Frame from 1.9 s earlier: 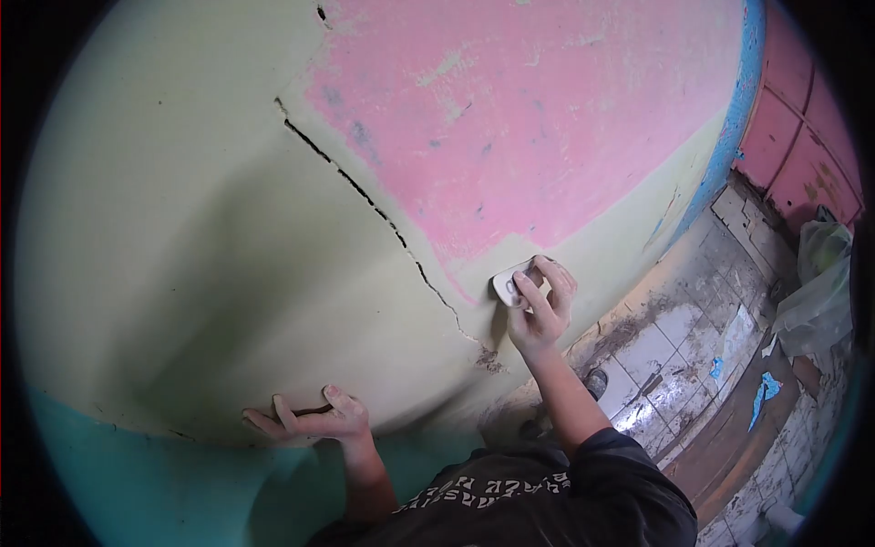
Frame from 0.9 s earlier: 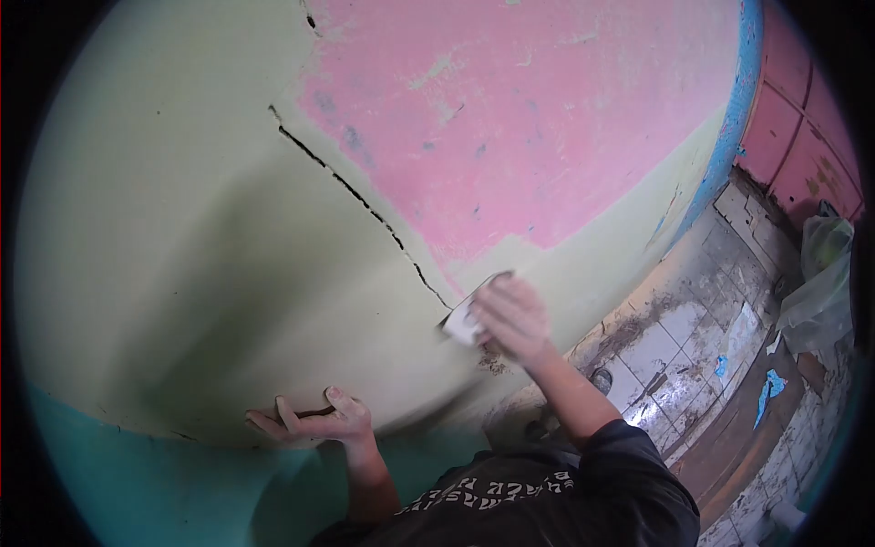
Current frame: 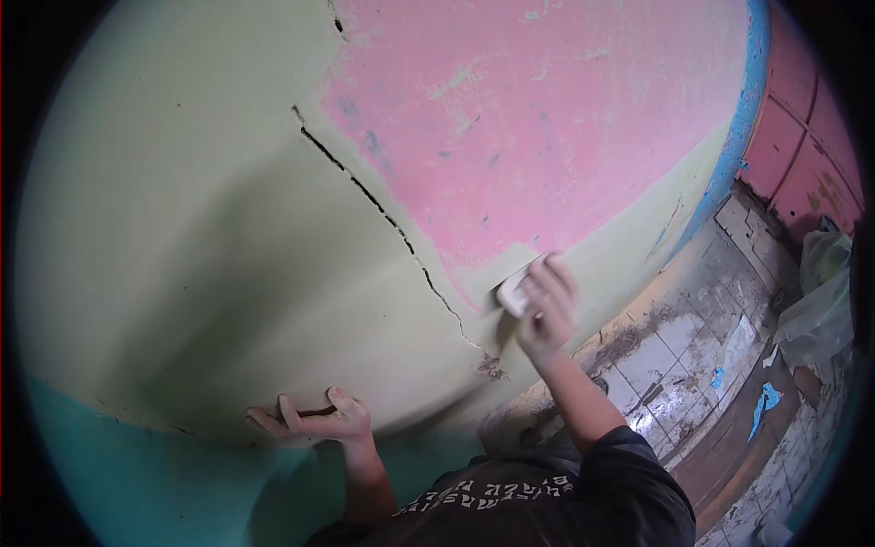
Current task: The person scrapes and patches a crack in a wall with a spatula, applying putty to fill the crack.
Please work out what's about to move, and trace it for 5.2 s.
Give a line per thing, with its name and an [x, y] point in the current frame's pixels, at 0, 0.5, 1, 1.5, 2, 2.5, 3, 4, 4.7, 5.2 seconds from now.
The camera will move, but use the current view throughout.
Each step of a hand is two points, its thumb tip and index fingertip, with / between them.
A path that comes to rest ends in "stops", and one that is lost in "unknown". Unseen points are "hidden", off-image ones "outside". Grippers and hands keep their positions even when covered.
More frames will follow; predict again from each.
folded white sandpaper: [518, 290] [529, 285] [523, 289] [528, 284] [514, 290] [506, 294] [510, 311] [532, 267] [530, 280] [534, 283]
right hand: [496, 311]/[506, 296] [504, 308]/[513, 293] [520, 295]/[525, 279] [506, 301]/[513, 282] [494, 306]/[505, 286] [490, 300]/[495, 290] [517, 309]/[527, 302] [525, 275]/[531, 278] [516, 280]/[521, 281] [529, 274]/[530, 282]

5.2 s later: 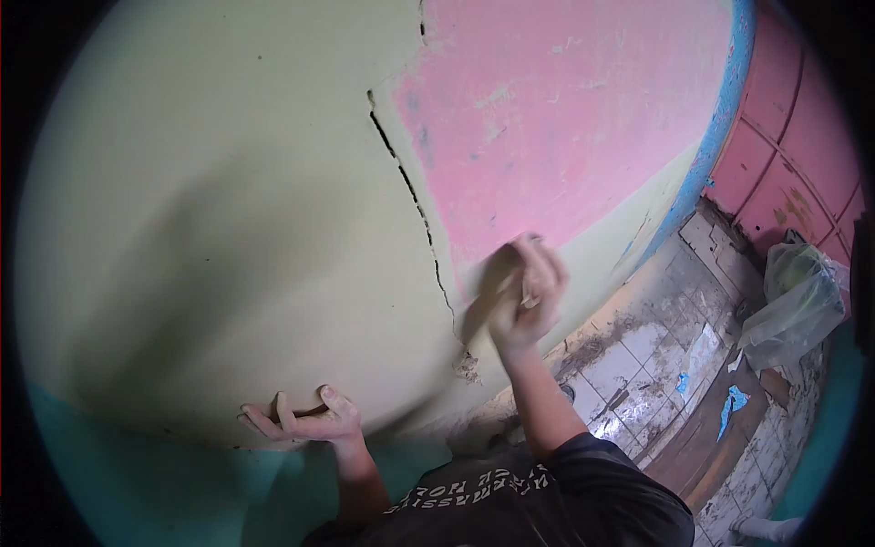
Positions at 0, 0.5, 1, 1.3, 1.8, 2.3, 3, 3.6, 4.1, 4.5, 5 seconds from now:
folded white sandpaper: [526, 280] [519, 284] [503, 290] [506, 274] [502, 282] [505, 284] [491, 291] [528, 277] [509, 288] [502, 288] [490, 299]
right hand: [521, 272]/[523, 279] [512, 284]/[514, 289] [499, 287]/[502, 299] [510, 273]/[508, 251] [511, 278]/[509, 251] [507, 281]/[505, 249] [503, 299]/[488, 268] [522, 270]/[521, 240] [516, 278]/[509, 249] [508, 282]/[495, 261] [500, 298]/[492, 270]

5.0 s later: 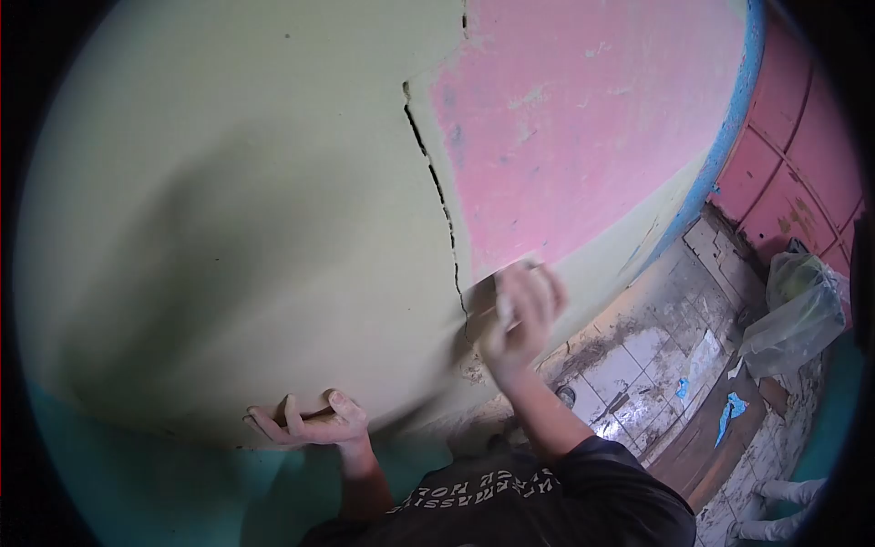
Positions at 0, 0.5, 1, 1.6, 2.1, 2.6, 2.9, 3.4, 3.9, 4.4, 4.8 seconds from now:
folded white sandpaper: [505, 302] [518, 295] [515, 296] [512, 298] [511, 296] [515, 300] [526, 294] [521, 297] [502, 309] [494, 311] [536, 285]
right hand: [514, 302]/[508, 273] [537, 281]/[532, 251] [520, 290]/[516, 264] [530, 284]/[529, 260] [518, 288]/[515, 262] [518, 297]/[513, 269] [523, 282]/[529, 257] [524, 281]/[526, 259] [511, 299]/[508, 278] [500, 303]/[492, 286] [531, 278]/[529, 254]

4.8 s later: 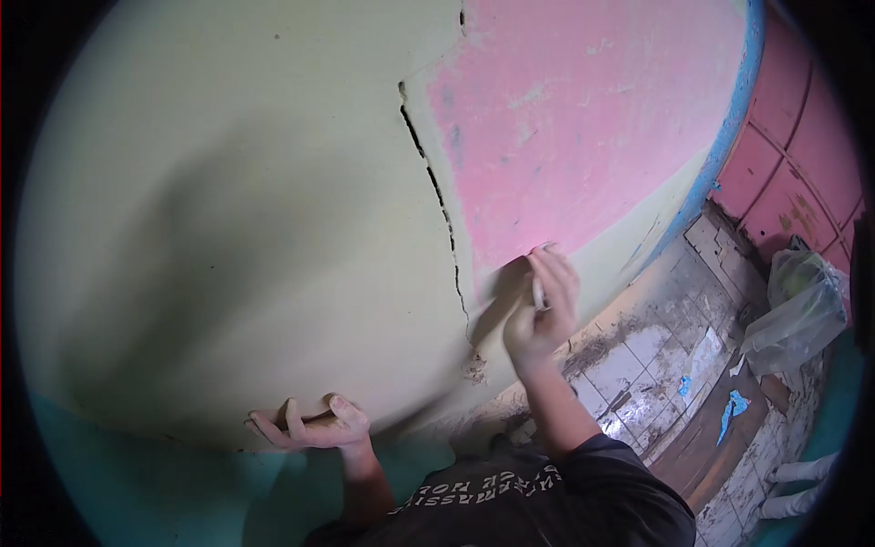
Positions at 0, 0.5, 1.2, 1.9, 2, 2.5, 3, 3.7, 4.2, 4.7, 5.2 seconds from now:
folded white sandpaper: [537, 286] [536, 290] [477, 330] [490, 320] [475, 332] [466, 340] [475, 330] [519, 296] [476, 326] [497, 306] [493, 310]
right hand: [532, 279]/[530, 254] [505, 293]/[503, 267] [485, 323]/[483, 295] [496, 312]/[490, 286] [482, 331]/[471, 307] [472, 344]/[464, 315] [478, 329]/[478, 304] [515, 297]/[511, 262] [486, 324]/[478, 290] [483, 314]/[480, 281] [500, 302]/[491, 272]

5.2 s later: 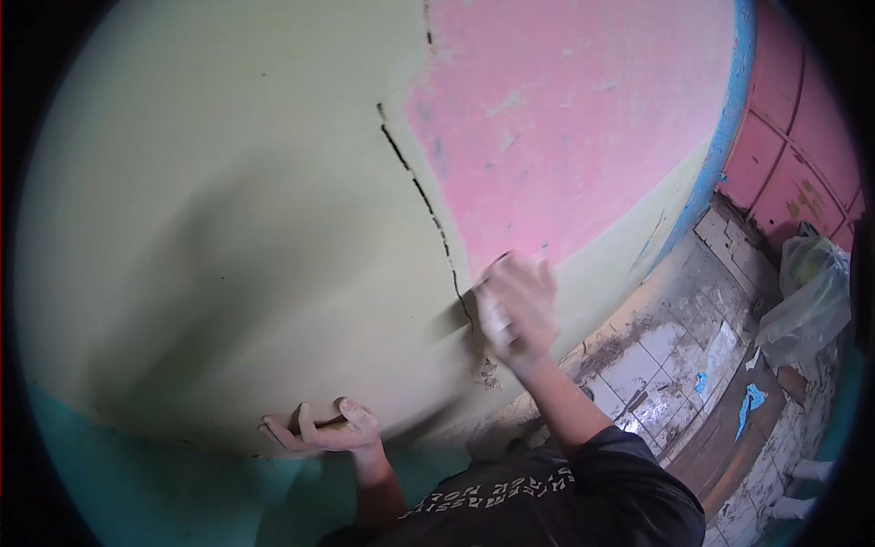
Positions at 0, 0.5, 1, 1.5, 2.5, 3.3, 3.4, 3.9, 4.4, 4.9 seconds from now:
folded white sandpaper: [494, 312] [471, 332] [474, 328] [478, 330] [533, 299] [526, 308] [527, 306] [541, 294] [495, 336] [570, 309]
left hand: [340, 402]/[299, 401] [340, 401]/[298, 400] [340, 402]/[300, 399] [339, 401]/[298, 400] [340, 400]/[297, 401] [340, 398]/[297, 402] [339, 398]/[298, 403] [338, 400]/[296, 403] [342, 395]/[298, 401] [420, 368]/[370, 374]
right hand: [499, 304]/[491, 275] [481, 317]/[469, 299] [478, 322]/[467, 307] [482, 327]/[475, 306] [506, 298]/[508, 276] [517, 305]/[512, 282] [514, 306]/[510, 283] [520, 297]/[515, 282] [507, 336]/[494, 322] [575, 317]/[560, 305]

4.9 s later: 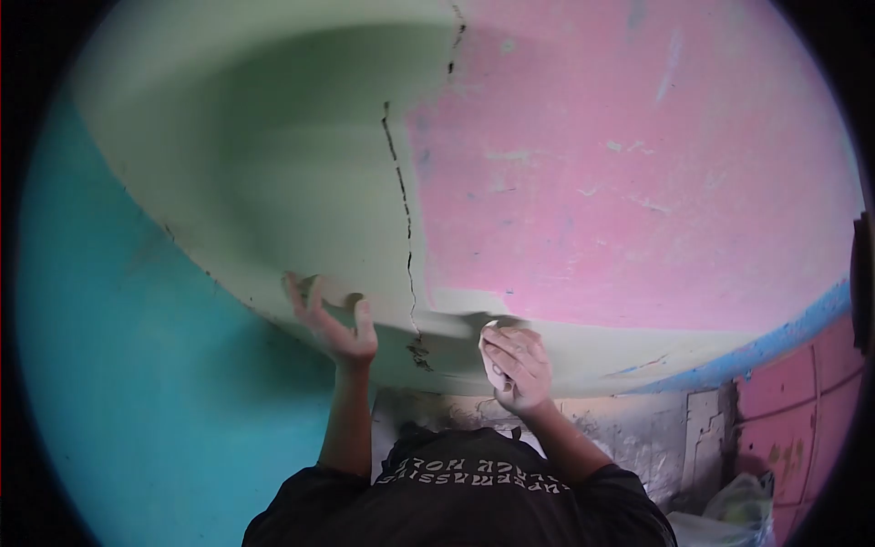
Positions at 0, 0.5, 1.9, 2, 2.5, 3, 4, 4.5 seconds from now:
folded white sandpaper: [492, 356] [499, 331] [439, 332] [444, 309] [439, 333] [440, 331] [471, 338] [492, 322]
left hand: [355, 302]/[315, 277] [382, 306]/[339, 286] [381, 305]/[338, 278] [380, 304]/[338, 278] [374, 306]/[339, 281] [374, 312]/[335, 284] [367, 312]/[332, 285] [378, 333]/[347, 302]
right hand: [492, 364]/[487, 345] [518, 343]/[506, 317] [464, 351]/[439, 324] [463, 323]/[445, 292] [453, 346]/[438, 319] [453, 341]/[441, 313] [486, 348]/[468, 326] [507, 331]/[499, 306]

